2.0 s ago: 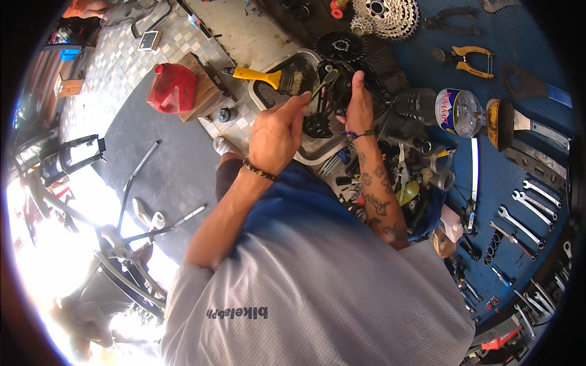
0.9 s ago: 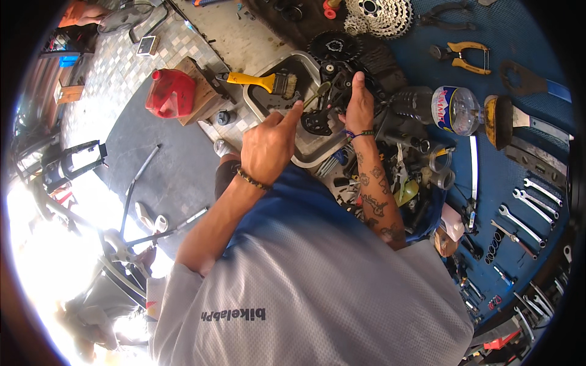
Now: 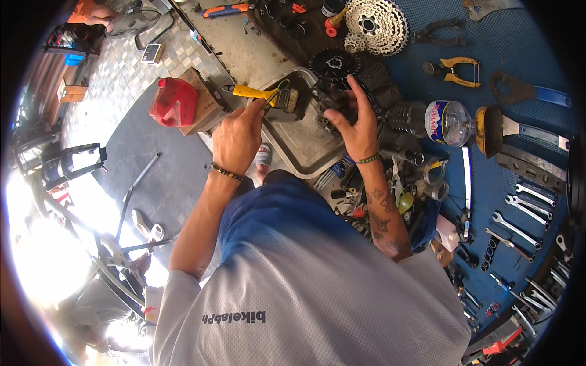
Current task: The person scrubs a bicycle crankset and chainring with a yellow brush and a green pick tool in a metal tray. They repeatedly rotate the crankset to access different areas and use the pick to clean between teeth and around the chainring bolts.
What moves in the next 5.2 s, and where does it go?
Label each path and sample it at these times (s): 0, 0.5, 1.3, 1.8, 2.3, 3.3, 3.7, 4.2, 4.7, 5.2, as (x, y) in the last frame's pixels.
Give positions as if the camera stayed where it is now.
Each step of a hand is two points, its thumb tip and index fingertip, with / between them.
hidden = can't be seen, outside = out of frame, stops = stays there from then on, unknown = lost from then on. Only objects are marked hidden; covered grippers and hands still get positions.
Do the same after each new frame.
green toothbrush: (273, 94) (281, 60) (285, 77) (276, 86) (260, 93) (270, 59) stops
black rear derailleur: (331, 101) (320, 110) (310, 101) (311, 104) (336, 82) (346, 154) (309, 132) (255, 133) (218, 181) (222, 216)
black crank with chainring: (336, 64) (336, 64) (336, 64) (336, 64) (336, 64) (336, 64) (336, 64) (341, 67) (351, 49) (199, 202)
left hand: (260, 114)/(261, 105) (273, 65)/(273, 60) (292, 100)/(286, 107) (291, 104)/(295, 117) (253, 111)/(251, 108) (294, 101)/(293, 95) (305, 168)/(295, 112) (235, 124)/(247, 122) (196, 169)/(205, 156) (212, 218)/(238, 203)
right hand: (325, 112)/(347, 80) (312, 130)/(335, 94) (303, 127)/(334, 85) (322, 115)/(359, 108) (345, 82)/(344, 72) (356, 149)/(356, 143) (290, 136)/(326, 112) (352, 96)/(370, 75) (351, 97)/(371, 80) (224, 238)/(237, 217)

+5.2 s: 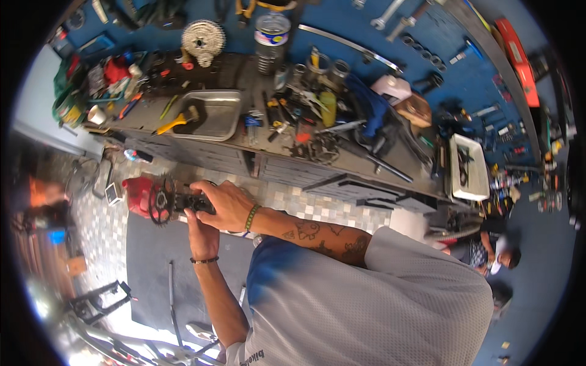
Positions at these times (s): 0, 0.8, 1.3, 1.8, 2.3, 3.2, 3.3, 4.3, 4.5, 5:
black rear derailleur: (194, 205) (395, 172) (387, 147) (397, 152) hidden hidden hidden hidden hidden hidden
black crank with chainring: (169, 200) (411, 152) (403, 153) (405, 157) (401, 155) (401, 155) (401, 155) hidden hidden hidden
crank arm with spindle and pedal: (334, 131) (334, 131) (334, 131) (334, 131) (332, 136) (326, 148) (312, 143) (255, 81) (233, 80) (221, 92)
left hand: (185, 206)/(201, 190) (403, 170)/(395, 151) (405, 154)/(393, 142) (403, 163)/(408, 150) (323, 136)/(317, 129) (318, 137)/(319, 127) (298, 138)/(300, 128) (184, 110)/(180, 115) (183, 115)/(180, 122) (171, 132)/(176, 132)
right hand: (201, 214)/(198, 189) (425, 170)/(428, 167) (415, 169)/(415, 163) (413, 179)/(417, 163) (407, 177)/(410, 165) (320, 132)/(310, 141) (311, 135)/(303, 141) (232, 94)/(225, 91) (237, 91)/(242, 91) (231, 92)/(234, 82)

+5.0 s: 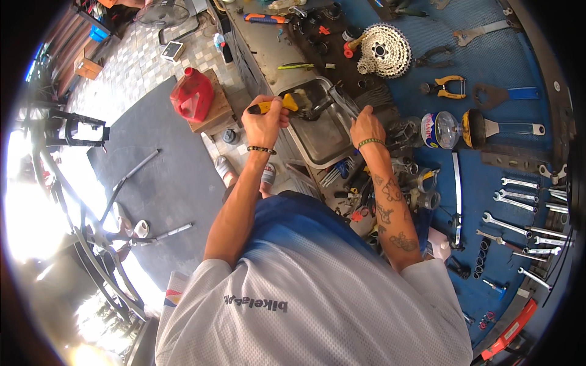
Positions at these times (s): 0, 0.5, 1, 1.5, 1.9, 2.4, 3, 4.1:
yellow-handled paintbrush: (282, 104) (301, 110) (295, 111) (291, 113) (289, 109) (313, 96) (295, 98) (290, 103)
crank arm with spindle and pedal: (346, 105) (347, 103) (348, 103) (349, 101) (342, 99) (358, 96) (347, 93) (351, 104)
left hand: (277, 98)/(280, 100) (299, 104)/(301, 105) (292, 108)/(292, 110) (289, 105)/(289, 109) (294, 100)/(291, 102) (311, 96)/(309, 96) (291, 94)/(293, 96) (290, 95)/(289, 104)
right hand: (355, 120)/(366, 115) (356, 121)/(364, 111) (355, 126)/(365, 106) (357, 123)/(364, 109) (354, 114)/(359, 101) (363, 106)/(367, 95) (363, 109)/(362, 98) (362, 122)/(362, 109)

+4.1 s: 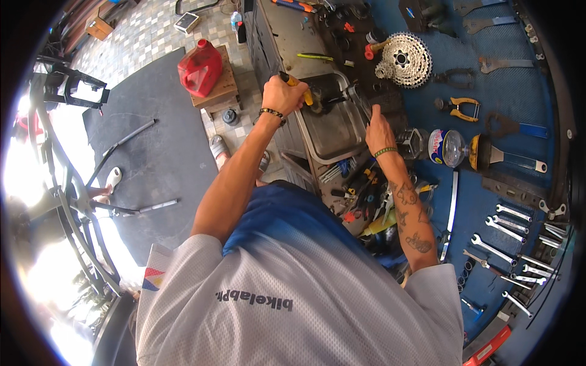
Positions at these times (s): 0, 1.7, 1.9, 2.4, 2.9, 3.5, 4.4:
yellow-handled paintbrush: (303, 91) (301, 86) (301, 89) (291, 82) (313, 89) (325, 73) (313, 103)
crank arm with spindle and pedal: (361, 104) (353, 125) (353, 127) (346, 121) (344, 124) (343, 122) (342, 127)
left hand: (304, 84)/(302, 92) (309, 77)/(296, 87) (308, 77)/(293, 84) (290, 77)/(292, 82) (319, 87)/(311, 95) (335, 73)/(317, 74) (315, 102)/(313, 104)
right hand: (370, 124)/(373, 111) (354, 138)/(366, 121) (351, 139)/(365, 123) (360, 131)/(363, 117) (363, 123)/(357, 113) (362, 118)/(356, 111) (359, 123)/(355, 120)

